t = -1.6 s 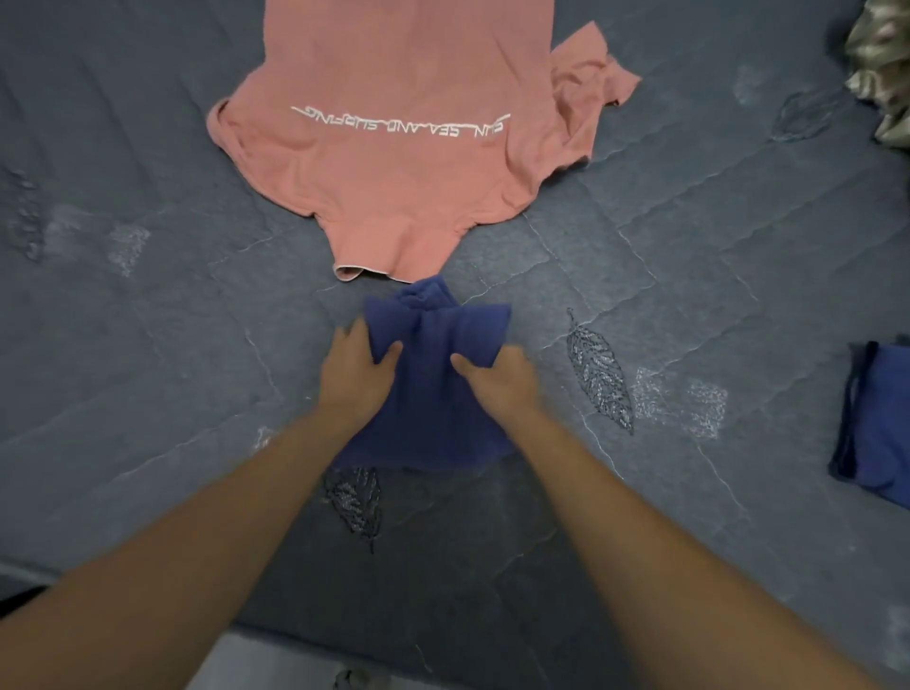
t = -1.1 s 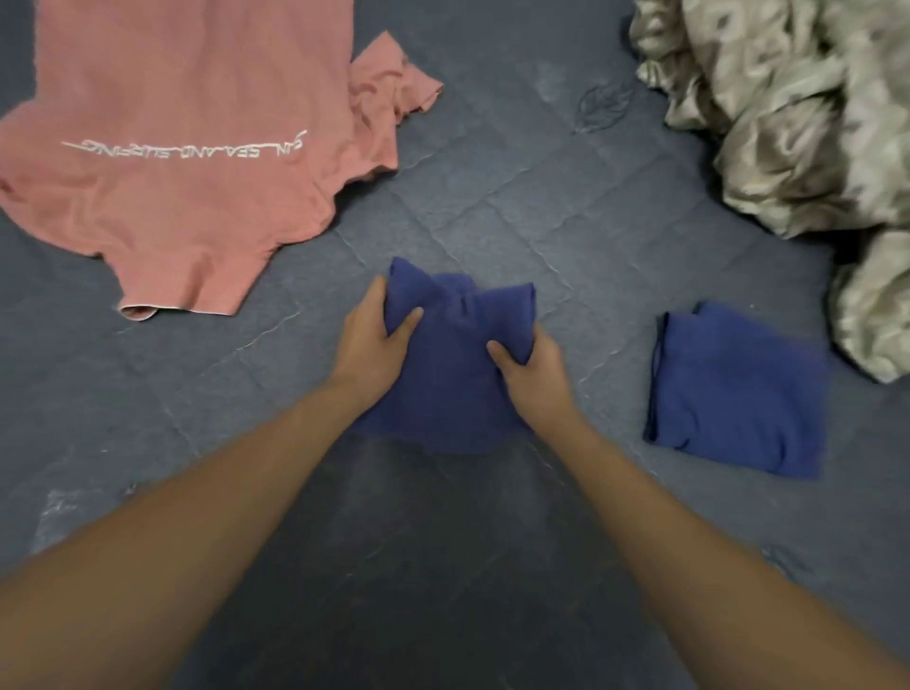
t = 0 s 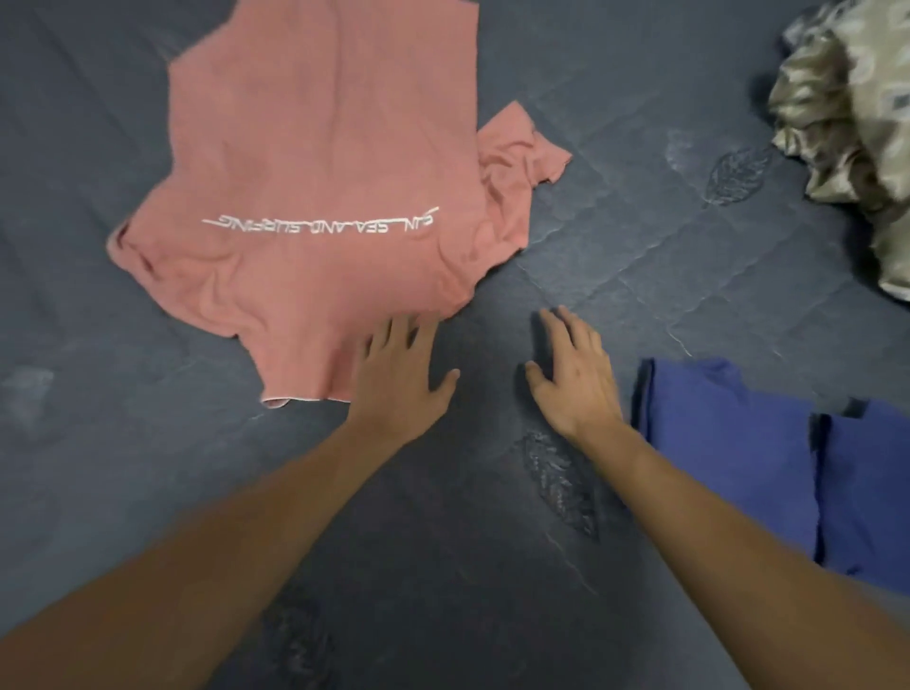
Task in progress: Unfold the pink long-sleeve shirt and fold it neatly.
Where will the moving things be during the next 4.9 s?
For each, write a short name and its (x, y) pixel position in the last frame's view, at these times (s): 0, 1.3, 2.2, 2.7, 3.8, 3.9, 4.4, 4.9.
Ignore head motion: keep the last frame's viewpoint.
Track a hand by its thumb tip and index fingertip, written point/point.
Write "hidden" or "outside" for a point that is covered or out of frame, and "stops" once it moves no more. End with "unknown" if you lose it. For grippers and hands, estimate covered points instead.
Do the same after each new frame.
pink long-sleeve shirt: (330, 185) (307, 221) hidden hidden hidden hidden hidden hidden
left hand: (454, 369)/(431, 317) (226, 398)/(266, 363) unknown
right hand: (530, 367)/(546, 315) (400, 389)/(367, 349) unknown

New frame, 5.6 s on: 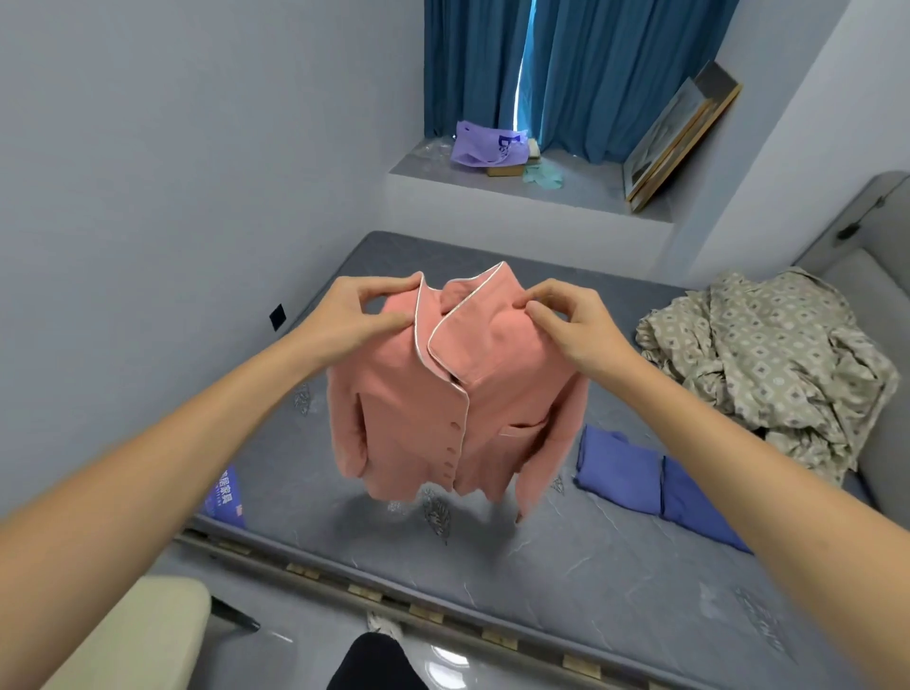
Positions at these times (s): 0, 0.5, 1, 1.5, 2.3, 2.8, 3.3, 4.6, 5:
pink long-sleeve shirt: (455, 398) (442, 432) (440, 431) (439, 450) (445, 449) (448, 448) (448, 465) (465, 459) (474, 461)
left hand: (418, 314)/(423, 277) (427, 319)/(431, 296) (437, 356)/(438, 347) (434, 372)/(437, 366) (471, 362)/(478, 359) (494, 392)/(486, 390) (506, 412)/(503, 413) (541, 411)/(542, 413) (547, 418)/(543, 418)
right hand: (532, 308)/(519, 309) (507, 316)/(496, 316) (476, 358)/(471, 358) (480, 384)/(485, 381) (492, 400)/(508, 403) (501, 413)/(511, 419) (525, 439)/(532, 447) (576, 473)/(587, 481) (608, 489)/(618, 501)

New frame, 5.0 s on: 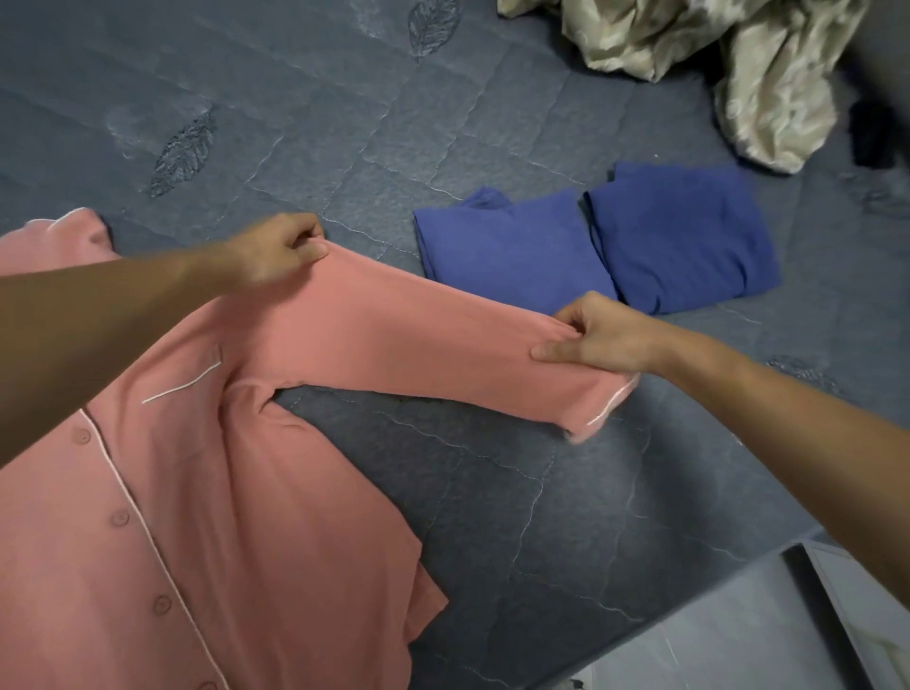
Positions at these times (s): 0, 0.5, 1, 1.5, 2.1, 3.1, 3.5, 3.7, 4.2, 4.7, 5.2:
pink long-sleeve shirt: (178, 505) (187, 501) (171, 552) (155, 578) (121, 598) (111, 578) (21, 620) (9, 623) outside (5, 597) (106, 542)
left hand: (322, 248)/(313, 254) (325, 244)/(321, 245) (312, 340)/(295, 290) (87, 611)/(33, 560) outside outside outside outside outside outside outside
right hand: (528, 352)/(554, 358) (604, 333)/(625, 339) (549, 358)/(570, 327) (240, 551)/(216, 471) outside outside outside outside outside outside outside

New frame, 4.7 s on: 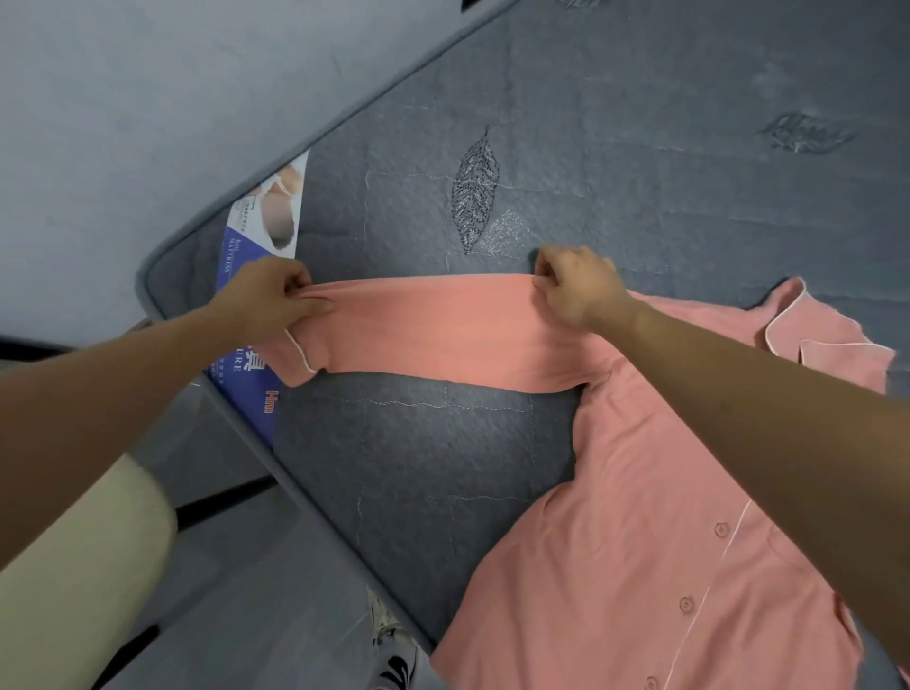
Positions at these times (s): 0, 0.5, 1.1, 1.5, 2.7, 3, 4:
pink long-sleeve shirt: (697, 519) (702, 529) (702, 529) (755, 552) (868, 658) (881, 674) (849, 633)
left hand: (332, 305)/(304, 306) (510, 313)/(509, 273) outside outside outside outside outside
right hand: (543, 278)/(543, 277) (651, 304)/(658, 282) outside outside outside outside outside

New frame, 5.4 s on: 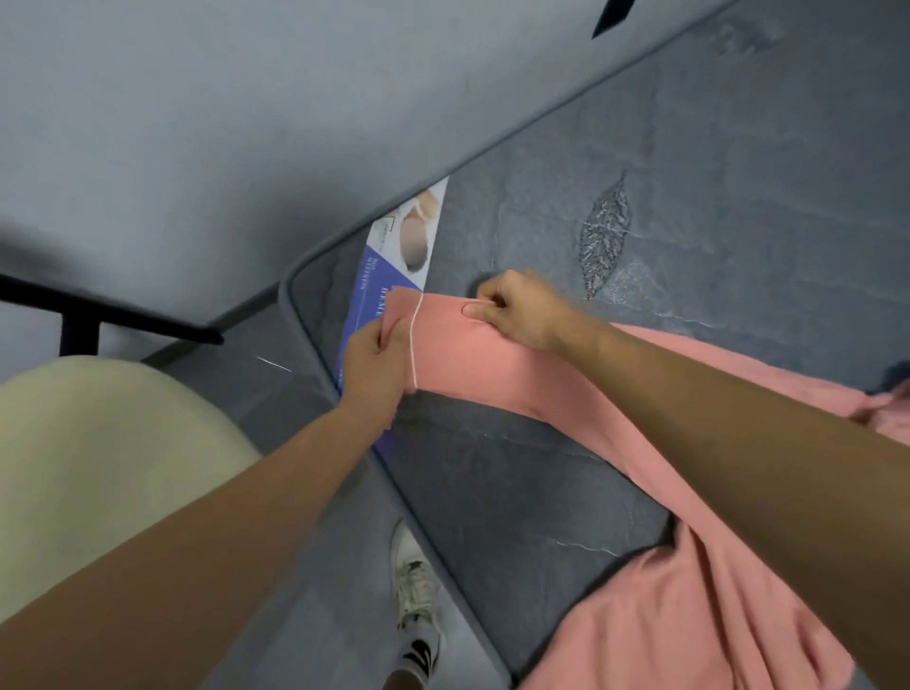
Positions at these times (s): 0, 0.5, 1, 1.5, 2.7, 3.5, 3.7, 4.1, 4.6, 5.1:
pink long-sleeve shirt: (697, 526) (733, 531) (733, 567) (748, 551) (731, 554) (743, 615) (750, 644) (749, 660) (732, 615) (723, 600)
left hand: (402, 319)/(407, 346) (386, 319)/(378, 349) (612, 378)/(587, 340) (750, 401)/(721, 401) (728, 527)/(731, 464) outside/(618, 679) outside outside outside outside
right hand: (466, 312)/(504, 320) (483, 343)/(490, 320) (713, 411)/(704, 391) (836, 436)/(818, 411) (772, 553)/(781, 501) outside outside outside outside outside

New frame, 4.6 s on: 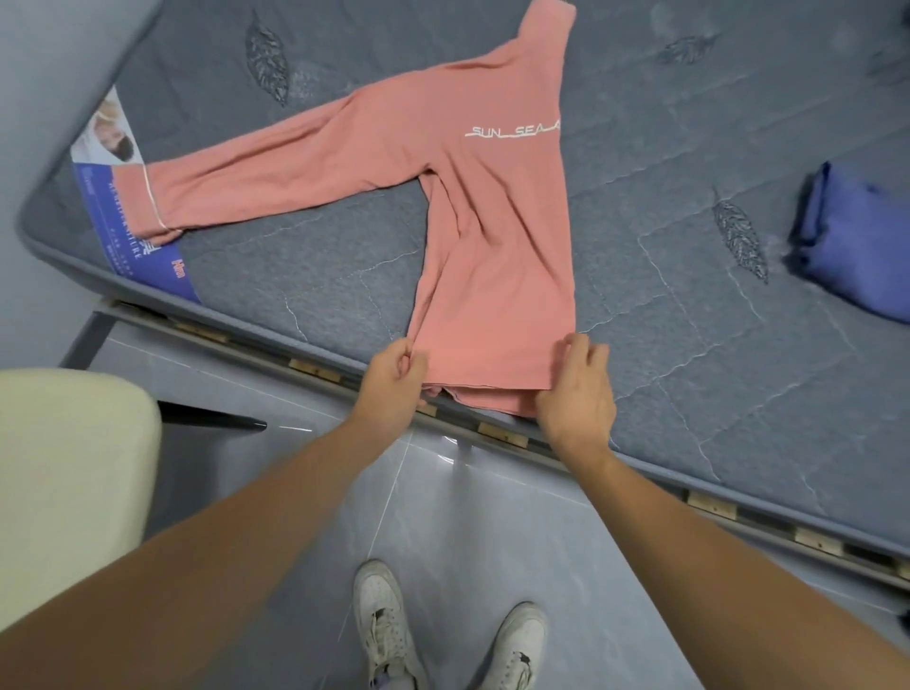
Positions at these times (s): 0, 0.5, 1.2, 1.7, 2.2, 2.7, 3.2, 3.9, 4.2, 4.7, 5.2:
pink long-sleeve shirt: (486, 221) (486, 224) (484, 218) (484, 218) (459, 171) (456, 157) (482, 187) (497, 214) (500, 220) (487, 200) (487, 232)
left hand: (422, 353)/(420, 374) (393, 375)/(398, 393) (394, 356)/(378, 342) (228, 202)/(211, 172) (152, 179)/(140, 181) (149, 130)/(163, 125) (249, 103)/(232, 114) (303, 122)/(274, 104) (299, 125)/(279, 114) (315, 61)/(319, 61) (471, 95)/(468, 70)
right hand: (561, 397)/(567, 354) (590, 424)/(576, 392) (535, 357)/(540, 312) (328, 215)/(328, 170) (200, 182)/(186, 144) (152, 154)/(177, 141) (265, 135)/(283, 138) (378, 104)/(382, 65) (370, 136)/(380, 104) (299, 95)/(301, 69) (500, 70)/(484, 73)

